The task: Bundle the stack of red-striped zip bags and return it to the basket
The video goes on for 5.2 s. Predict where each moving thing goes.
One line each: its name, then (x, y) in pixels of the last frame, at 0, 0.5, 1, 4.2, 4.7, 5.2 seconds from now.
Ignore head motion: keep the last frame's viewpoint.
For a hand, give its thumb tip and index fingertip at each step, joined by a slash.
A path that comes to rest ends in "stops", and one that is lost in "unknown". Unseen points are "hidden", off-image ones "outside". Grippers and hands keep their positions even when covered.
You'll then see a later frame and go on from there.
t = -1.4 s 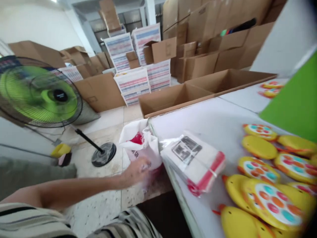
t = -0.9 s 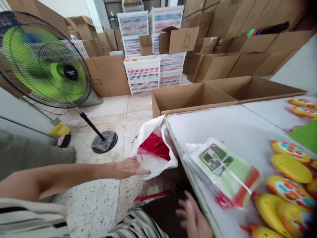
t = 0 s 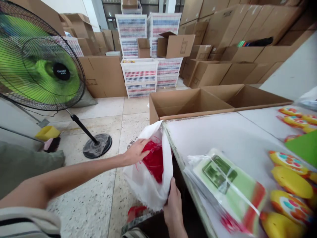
white woven sack of red ties: (150, 167) (146, 165) (157, 154) (158, 137) stops
tied stack of red-striped zip bags: (227, 188) (227, 188) (227, 188) (227, 188) (218, 184) (211, 180)
left hand: (149, 150)/(151, 140) (139, 120)/(138, 120) (131, 103)/(132, 106) (260, 215)/(261, 202) unknown
right hand: (169, 177)/(163, 176) (169, 169)/(163, 171) (187, 158)/(180, 158) unknown

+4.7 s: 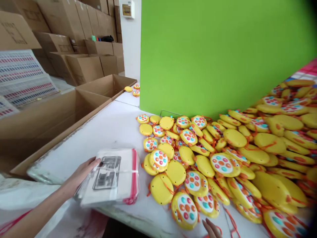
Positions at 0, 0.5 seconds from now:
yellow duck toy with colored buttons: (185, 210) (175, 187)

